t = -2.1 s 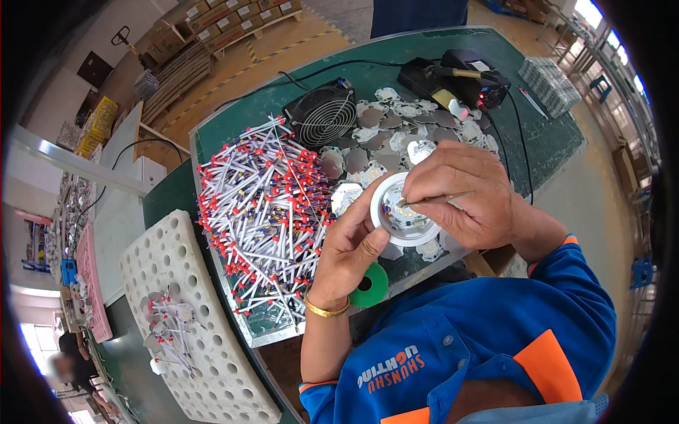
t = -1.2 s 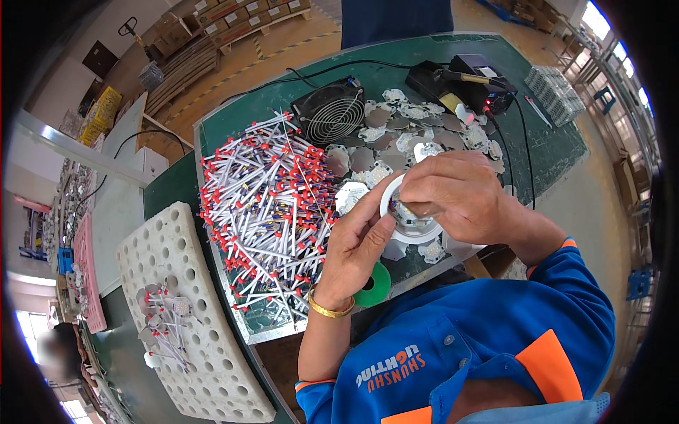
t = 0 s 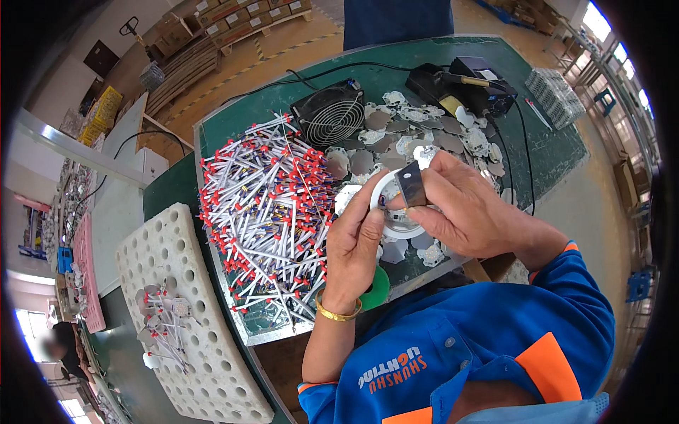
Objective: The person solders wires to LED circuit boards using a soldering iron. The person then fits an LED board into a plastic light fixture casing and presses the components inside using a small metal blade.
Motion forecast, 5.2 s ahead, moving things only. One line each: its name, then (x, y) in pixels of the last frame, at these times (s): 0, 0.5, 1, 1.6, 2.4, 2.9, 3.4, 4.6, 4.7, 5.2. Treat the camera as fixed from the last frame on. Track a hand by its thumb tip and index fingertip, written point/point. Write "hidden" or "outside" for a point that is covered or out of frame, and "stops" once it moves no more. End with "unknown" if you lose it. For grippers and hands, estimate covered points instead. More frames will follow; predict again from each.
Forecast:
white round light casing with LED board: (403, 206) (410, 215) (407, 215) (407, 214) (408, 213) (411, 220) (406, 221) stops
small flat metal blade: (412, 185) (431, 190) (422, 198) (429, 210) (429, 207) (441, 222) (436, 225) (434, 222) (434, 222) (428, 220)
left hand: (385, 211)/(380, 175) (383, 213)/(387, 179) (378, 214)/(384, 181) (381, 214)/(384, 179) (388, 211)/(391, 179) (395, 218)/(395, 185) (385, 219)/(390, 188) (396, 230)/(393, 190) stops
right hand: (417, 214)/(418, 188) (417, 201)/(431, 186) (409, 209)/(423, 194) (410, 208)/(417, 196) (410, 208)/(417, 196) (414, 220)/(424, 208) (414, 221)/(424, 216) (410, 218)/(412, 204) stops

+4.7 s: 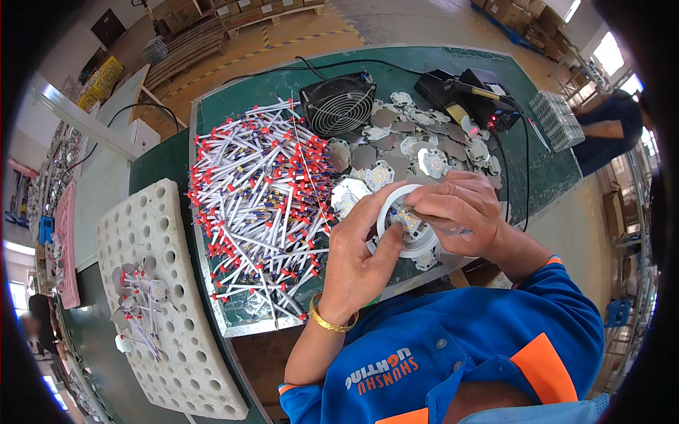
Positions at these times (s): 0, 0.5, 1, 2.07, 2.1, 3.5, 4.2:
small flat metal blade: (440, 223) (434, 220) (432, 213) (423, 210) stops

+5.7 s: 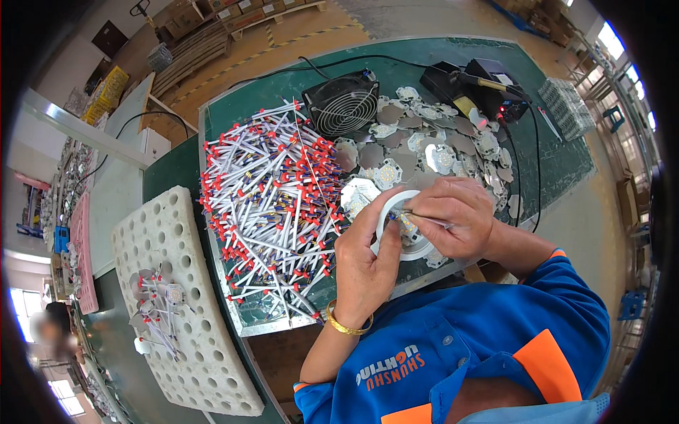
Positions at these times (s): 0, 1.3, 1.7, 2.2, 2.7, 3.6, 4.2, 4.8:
white round light casing with LED board: (407, 225) (404, 234) (403, 234) (410, 231) (417, 228) (374, 233) (351, 248) (154, 226)
small flat metal blade: (432, 219) (457, 208) (463, 213) (447, 231) (448, 231) (513, 132) hidden hidden
left hand: (396, 223)/(396, 192) (392, 225)/(391, 197) (392, 225)/(389, 198) (401, 223)/(398, 195) (403, 223)/(404, 195) (364, 225)/(355, 194) (340, 243)/(329, 212) (151, 228)/(138, 204)
right hand: (414, 216)/(418, 207) (437, 210)/(449, 201) (435, 212)/(445, 204) (425, 223)/(432, 213) (425, 222)/(430, 211) (523, 157)/(522, 146) (504, 111)/(512, 101) (496, 79)/(490, 80)

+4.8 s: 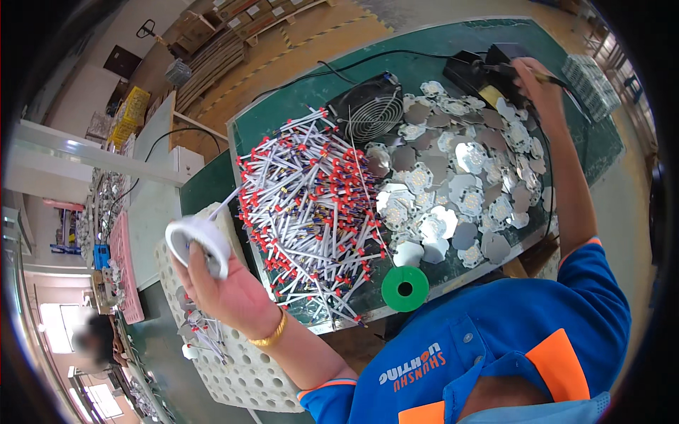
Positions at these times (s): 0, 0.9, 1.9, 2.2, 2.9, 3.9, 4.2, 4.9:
white round light casing with LED board: (198, 247) (284, 199) (278, 192) (294, 182) (294, 153) stops
soldering iron with yellowish handle: (522, 72) (350, 156) (348, 161) (353, 180) (381, 172) (362, 157) stops
left hand: (196, 250)/(181, 228) (270, 202)/(255, 180) (266, 197)/(253, 174) (280, 186)/(267, 161) (279, 152)/(272, 127) stops
right hand: (519, 65)/(514, 66) (337, 176)/(336, 156) (332, 190)/(337, 166) (330, 230)/(340, 184) (385, 254)/(375, 201) (371, 172)/(343, 163) stops

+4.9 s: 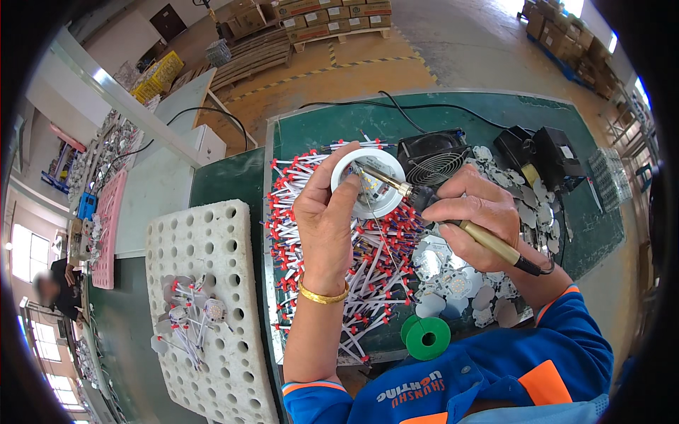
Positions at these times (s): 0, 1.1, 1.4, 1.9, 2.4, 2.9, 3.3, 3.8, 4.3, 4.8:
white round light casing with LED board: (368, 183) (367, 186) (369, 187) (368, 189) (366, 191) (368, 192) (365, 192) (365, 189) (252, 205) (366, 327)
soldering iron with yellowish handle: (448, 212) (449, 214) (445, 214) (441, 225) (457, 222) (447, 222) (466, 223) (476, 225) (520, 216) (578, 187)
left hand: (357, 177)/(351, 147) (356, 179)/(355, 148) (357, 182)/(356, 151) (355, 184)/(352, 153) (356, 185)/(354, 154) (358, 186)/(354, 155) (356, 186)/(353, 156) (354, 183)/(350, 152) (238, 216)/(216, 197) (357, 336)/(319, 269)
right hand: (445, 227)/(431, 214) (450, 229)/(438, 218) (445, 229)/(433, 218) (440, 229)/(428, 225) (454, 234)/(446, 226) (446, 233)/(435, 225) (460, 238)/(452, 228) (472, 243)/(466, 227) (501, 231)/(510, 212) (573, 178)/(568, 174)

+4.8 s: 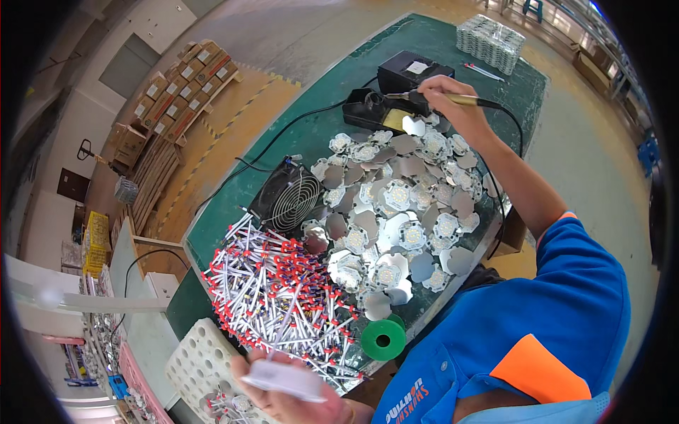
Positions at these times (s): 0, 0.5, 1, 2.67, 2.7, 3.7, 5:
white round light casing with LED board: (284, 379) (365, 326) (366, 308) (366, 292) (366, 291) (369, 295) (370, 296)
small flat metal blade: (466, 126) (466, 126) (466, 126) (390, 285) (389, 285) (391, 292) (393, 290)
soldering iron with yellowish handle: (437, 98) (400, 101) stops
left hand: (270, 392)/(232, 359) (357, 338)/(332, 302) (363, 319)/(336, 285) (364, 296)/(332, 273) (364, 296)/(333, 272) (368, 297)/(340, 274) (367, 299)/(341, 277)
right hand: (427, 92)/(421, 92) (395, 114)/(395, 93) (481, 110)/(479, 107) (367, 289)/(363, 283) (368, 290)/(362, 283) (372, 291)/(361, 289) (375, 287)/(362, 286)

